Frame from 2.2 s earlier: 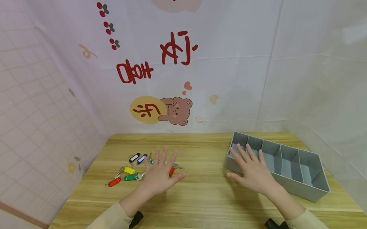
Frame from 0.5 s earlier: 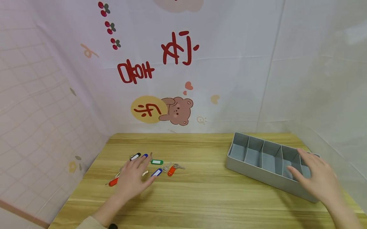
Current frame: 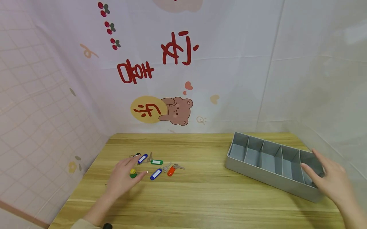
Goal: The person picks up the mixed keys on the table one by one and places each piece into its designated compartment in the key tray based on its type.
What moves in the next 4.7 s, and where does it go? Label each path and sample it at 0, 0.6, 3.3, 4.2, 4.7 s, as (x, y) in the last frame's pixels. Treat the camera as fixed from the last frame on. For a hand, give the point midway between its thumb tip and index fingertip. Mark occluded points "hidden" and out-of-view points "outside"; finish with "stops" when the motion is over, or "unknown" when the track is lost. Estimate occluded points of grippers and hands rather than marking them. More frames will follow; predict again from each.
gray five-compartment tray: (275, 166) (275, 166) (261, 166) (243, 165) (235, 165)
left hand: (143, 165) (133, 164) (115, 166) (119, 166) (121, 166)
right hand: (311, 157) (322, 159) (311, 167) (288, 161) (278, 159)

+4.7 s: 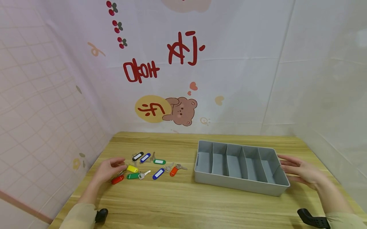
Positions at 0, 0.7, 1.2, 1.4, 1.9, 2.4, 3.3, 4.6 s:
gray five-compartment tray: (239, 167) (230, 167) (226, 168) (224, 168) (220, 168) stops
key with yellow tag: (131, 169) (131, 169) (131, 169) (131, 169) (131, 169) (132, 169) (131, 169) (141, 162)
left hand: (125, 164) (126, 164) (127, 165) (127, 165) (128, 166) (127, 168) (128, 166) (138, 160)
right hand: (282, 162) (270, 161) (265, 161) (264, 161) (258, 159) stops

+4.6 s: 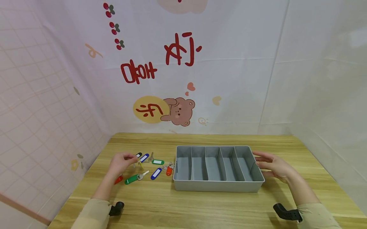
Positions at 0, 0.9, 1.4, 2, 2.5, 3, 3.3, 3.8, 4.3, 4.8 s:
key with yellow tag: (139, 163) (153, 159) (158, 156) (168, 155) (183, 154) (199, 159) (208, 161) (221, 164) (233, 166) (242, 165)
left hand: (136, 161) (149, 156) (155, 152) (165, 149) (181, 149) (198, 153) (208, 155) (221, 158) (233, 160) (243, 159)

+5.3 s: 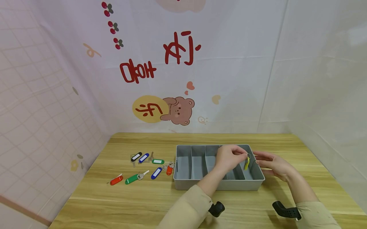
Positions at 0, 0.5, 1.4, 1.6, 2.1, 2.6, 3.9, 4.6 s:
key with yellow tag: (247, 162) (249, 160) (249, 160) (248, 161) (246, 170) stops
left hand: (249, 156) (249, 153) (248, 154) (247, 155) (248, 154) (249, 153) (235, 154) (219, 147)

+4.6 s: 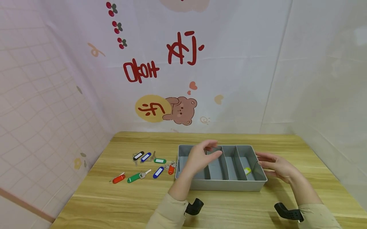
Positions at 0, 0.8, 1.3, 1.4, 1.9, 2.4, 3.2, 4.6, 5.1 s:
left hand: (221, 148) (197, 146) (185, 143) (182, 142) (169, 141) (159, 141) (141, 143) (133, 151) (133, 154)

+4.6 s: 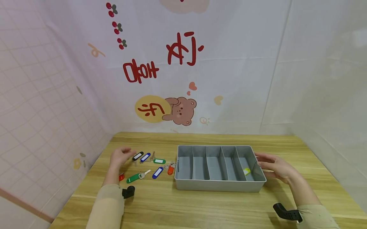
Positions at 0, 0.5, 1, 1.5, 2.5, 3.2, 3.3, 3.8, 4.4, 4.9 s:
key with black tag: (138, 156) (138, 156) (137, 156) (138, 156) (138, 159) (137, 157) (137, 156) (136, 154) (141, 150) (148, 145)
left hand: (132, 151) (133, 155) (133, 157) (133, 157) (133, 158) (132, 155) (132, 154) (133, 150) (138, 144) (144, 140)

